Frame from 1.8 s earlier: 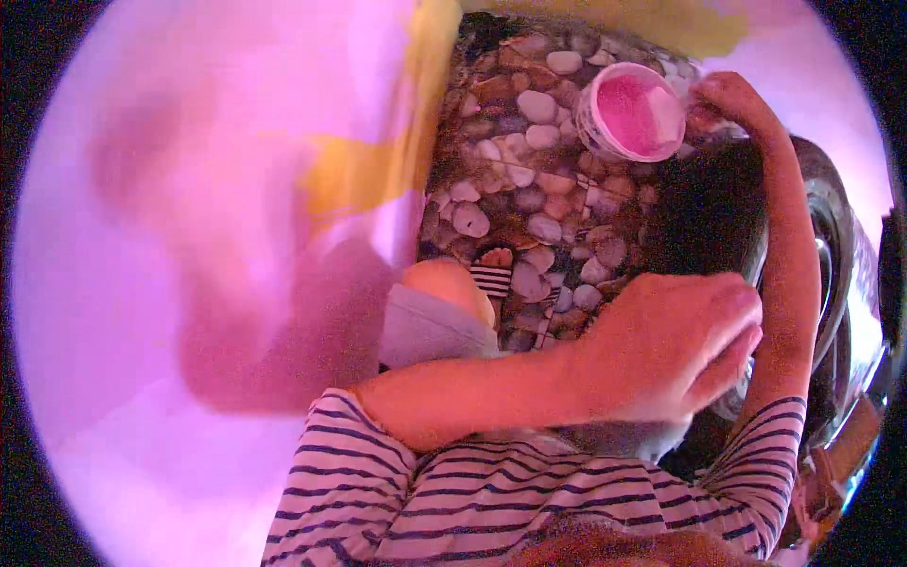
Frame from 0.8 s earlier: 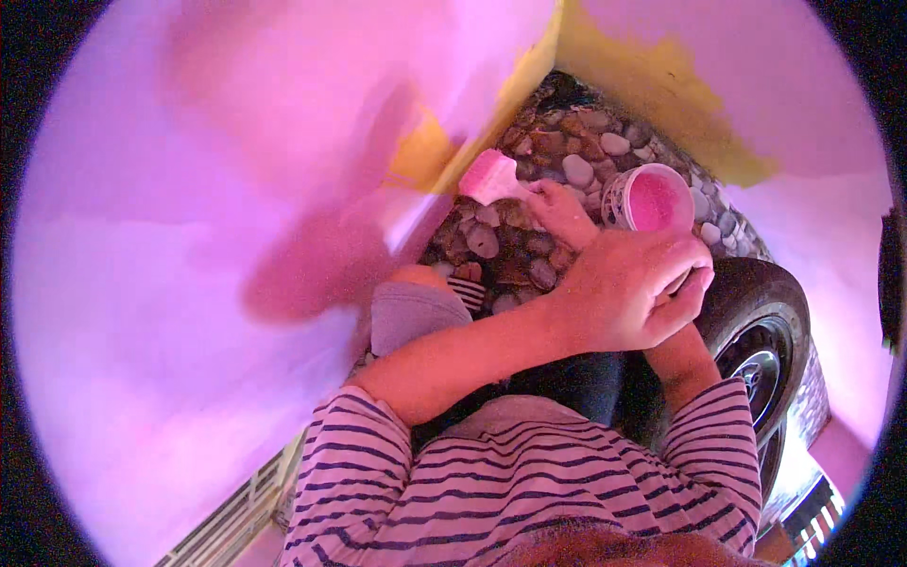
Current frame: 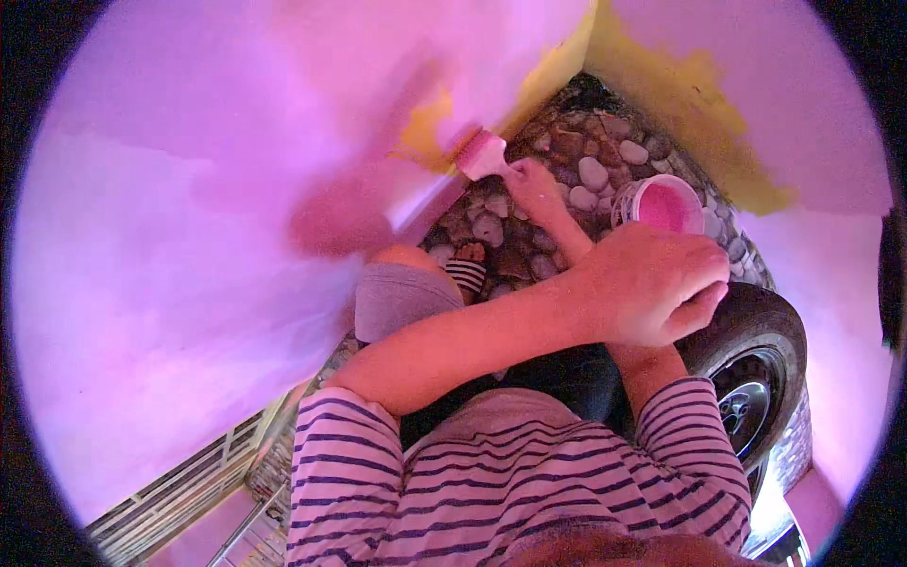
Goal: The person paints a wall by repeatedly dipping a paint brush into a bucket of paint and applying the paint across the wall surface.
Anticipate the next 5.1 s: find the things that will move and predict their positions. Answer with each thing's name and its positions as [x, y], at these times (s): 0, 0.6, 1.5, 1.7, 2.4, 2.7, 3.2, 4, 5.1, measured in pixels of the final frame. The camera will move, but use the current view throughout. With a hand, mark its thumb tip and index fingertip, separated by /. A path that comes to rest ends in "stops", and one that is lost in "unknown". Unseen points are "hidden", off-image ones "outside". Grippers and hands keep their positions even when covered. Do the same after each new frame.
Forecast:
wide paint brush with white handle: [485, 156] [468, 134] [472, 139] [494, 158] [483, 171] [453, 168] [453, 175] [435, 172] [471, 170]
left hand: [714, 298]/[710, 283] [695, 318]/[693, 297] [702, 317]/[692, 298] [698, 302]/[673, 291] [697, 321]/[670, 303] [693, 318]/[669, 301] [695, 319]/[673, 301] [696, 318]/[670, 300] [702, 326]/[678, 310]
right hand: [504, 171]/[513, 170] [502, 160]/[503, 159] [500, 164]/[501, 164] [507, 175]/[520, 175] [501, 191]/[507, 188] [479, 190]/[488, 186] [476, 196]/[484, 197] [465, 197]/[471, 199] [480, 196]/[491, 198]

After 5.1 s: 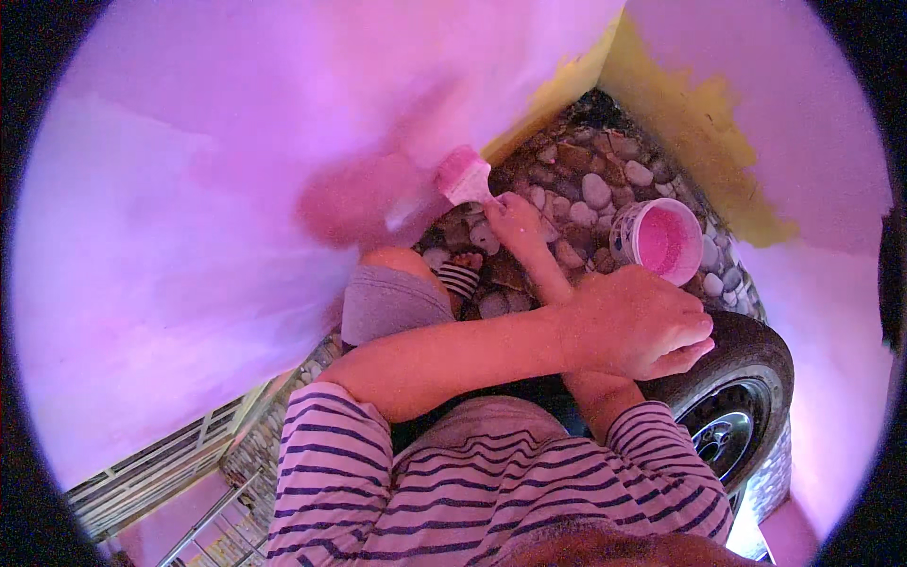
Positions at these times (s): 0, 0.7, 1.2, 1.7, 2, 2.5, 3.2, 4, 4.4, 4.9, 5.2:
wide paint brush with white handle: [468, 179] [408, 159] [456, 201] [390, 172] [466, 174] [399, 53] [479, 151] [433, 169] [474, 123] [514, 138] [627, 149]
left hand: [688, 352]/[665, 334] [688, 353]/[666, 335] [687, 341]/[664, 323] [684, 343]/[662, 328] [684, 343]/[660, 327] [701, 391]/[665, 372] [692, 399]/[661, 376] [679, 439]/[659, 412] [680, 405]/[656, 381] [675, 410]/[653, 390] [667, 402]/[645, 383]
right hand: [474, 206]/[485, 208] [437, 198]/[450, 193] [470, 227]/[481, 222] [432, 221]/[441, 209] [489, 198]/[494, 200] [458, 95]/[466, 108] [495, 167]/[507, 174] [465, 193]/[467, 192] [495, 145]/[506, 152] [534, 159]/[539, 162] [648, 161]/[655, 159]

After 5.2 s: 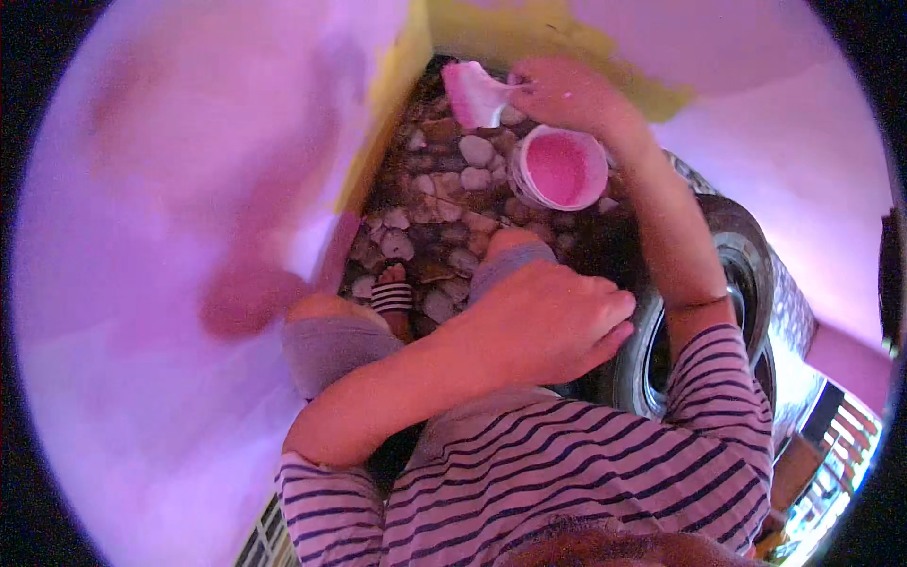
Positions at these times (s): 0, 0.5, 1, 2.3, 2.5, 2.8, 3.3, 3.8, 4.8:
wide paint brush with white handle: [482, 95] [562, 163] [559, 162] [549, 139] [483, 101] [453, 63] [452, 58] [468, 41] [428, 57]
left hand: [622, 337]/[590, 325] [552, 331]/[532, 313] [546, 331]/[527, 314] [532, 328]/[520, 319] [542, 320]/[525, 304] [536, 334]/[514, 319] [497, 336]/[492, 328] [492, 335]/[487, 323] [481, 337]/[472, 326]
right hand: [507, 96]/[517, 90] [573, 164]/[574, 158] [548, 147]/[563, 151] [587, 133]/[588, 138] [521, 104]/[525, 107] [477, 69]/[484, 70] [466, 62]/[474, 59] [466, 52]/[476, 44] [441, 51]/[454, 49]

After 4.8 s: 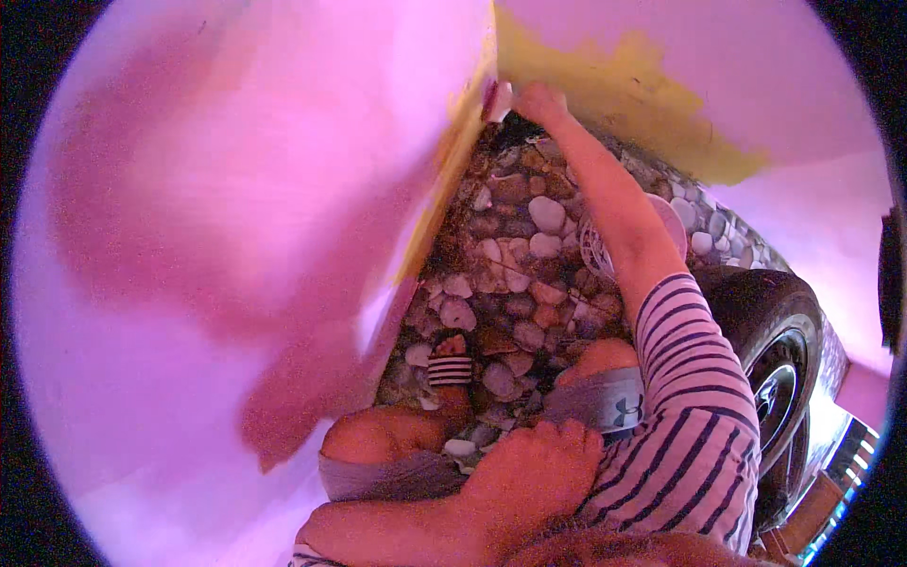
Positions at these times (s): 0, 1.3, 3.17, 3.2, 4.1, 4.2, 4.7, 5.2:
wide paint brush with white handle: [500, 101] [525, 7] [521, 103] [521, 104] [531, 106] [506, 105] [482, 155] [436, 262]
left hand: [582, 467]/[571, 450] [602, 467]/[580, 443] [603, 464]/[586, 443] [604, 464]/[587, 443] [594, 470]/[581, 448] [590, 468]/[578, 447] [588, 472]/[574, 449] [595, 470]/[586, 444]
right hand: [517, 95]/[529, 93] [542, 55]/[544, 41] [527, 119]/[531, 118] [530, 117]/[535, 117] [532, 114]/[545, 114] [524, 109]/[536, 112] [493, 157]/[506, 160] [457, 250]/[469, 254]

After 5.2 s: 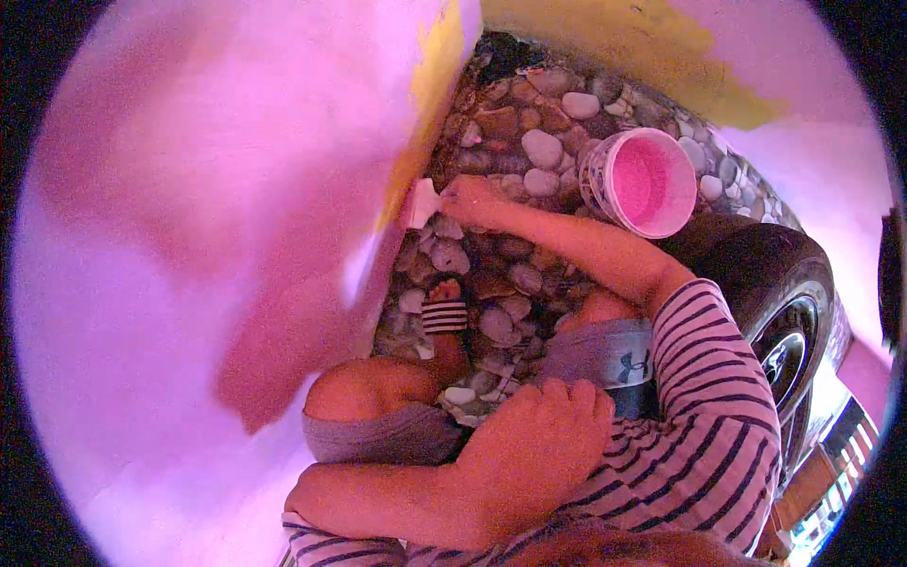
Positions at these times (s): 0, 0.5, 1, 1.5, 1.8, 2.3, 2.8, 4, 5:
wide paint brush with white handle: [424, 203] [427, 199] [446, 128] [445, 111] [501, 18] [652, 183] [635, 171] [553, 86] [501, 56]
left hand: [585, 440]/[577, 409] [600, 440]/[587, 417] [605, 439]/[591, 417] [626, 433]/[606, 409] [627, 430]/[608, 404] [628, 423]/[604, 397] [621, 429]/[599, 404] [622, 421]/[600, 395] [618, 438]/[602, 408]
right hand: [445, 189]/[458, 193] [442, 204]/[452, 200] [454, 159]/[464, 154] [460, 117]/[471, 124] [570, 5]/[578, 8] [669, 182]/[669, 172] [650, 169]/[652, 161] [582, 99]/[580, 93] [513, 60]/[527, 62]

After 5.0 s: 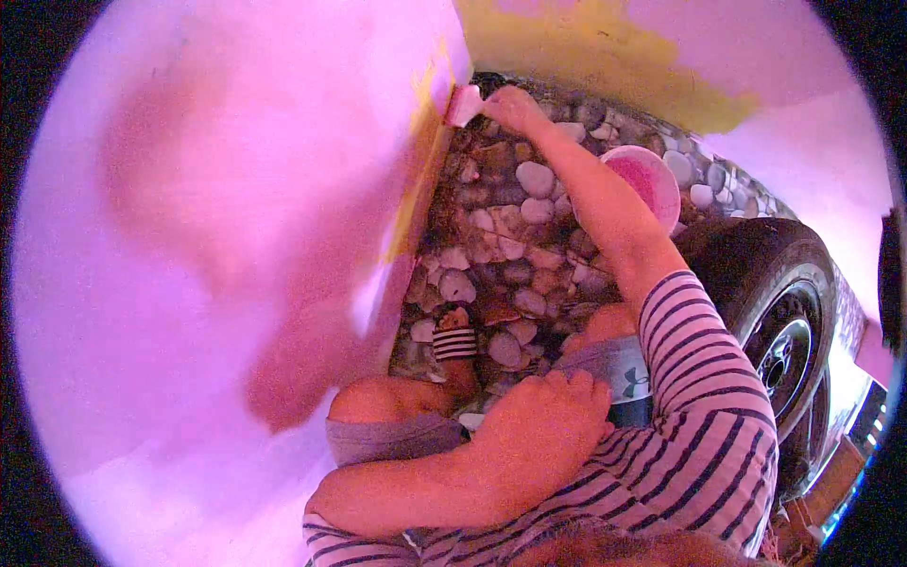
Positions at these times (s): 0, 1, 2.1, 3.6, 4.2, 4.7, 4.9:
wide paint brush with white handle: [466, 105] [461, 101] [430, 77] [448, 131] [434, 92] [428, 55] [519, 56]
left hand: [602, 427]/[583, 401] [589, 424]/[568, 399] [588, 428]/[564, 402] [589, 419]/[567, 399] [597, 412]/[571, 389] [604, 412]/[581, 389] [608, 420]/[585, 397]
right hand: [477, 107]/[491, 106] [469, 101]/[481, 104] [457, 74]/[470, 69] [463, 136]/[476, 136] [460, 106]/[466, 107] [464, 58]/[471, 59] [557, 44]/[561, 37]

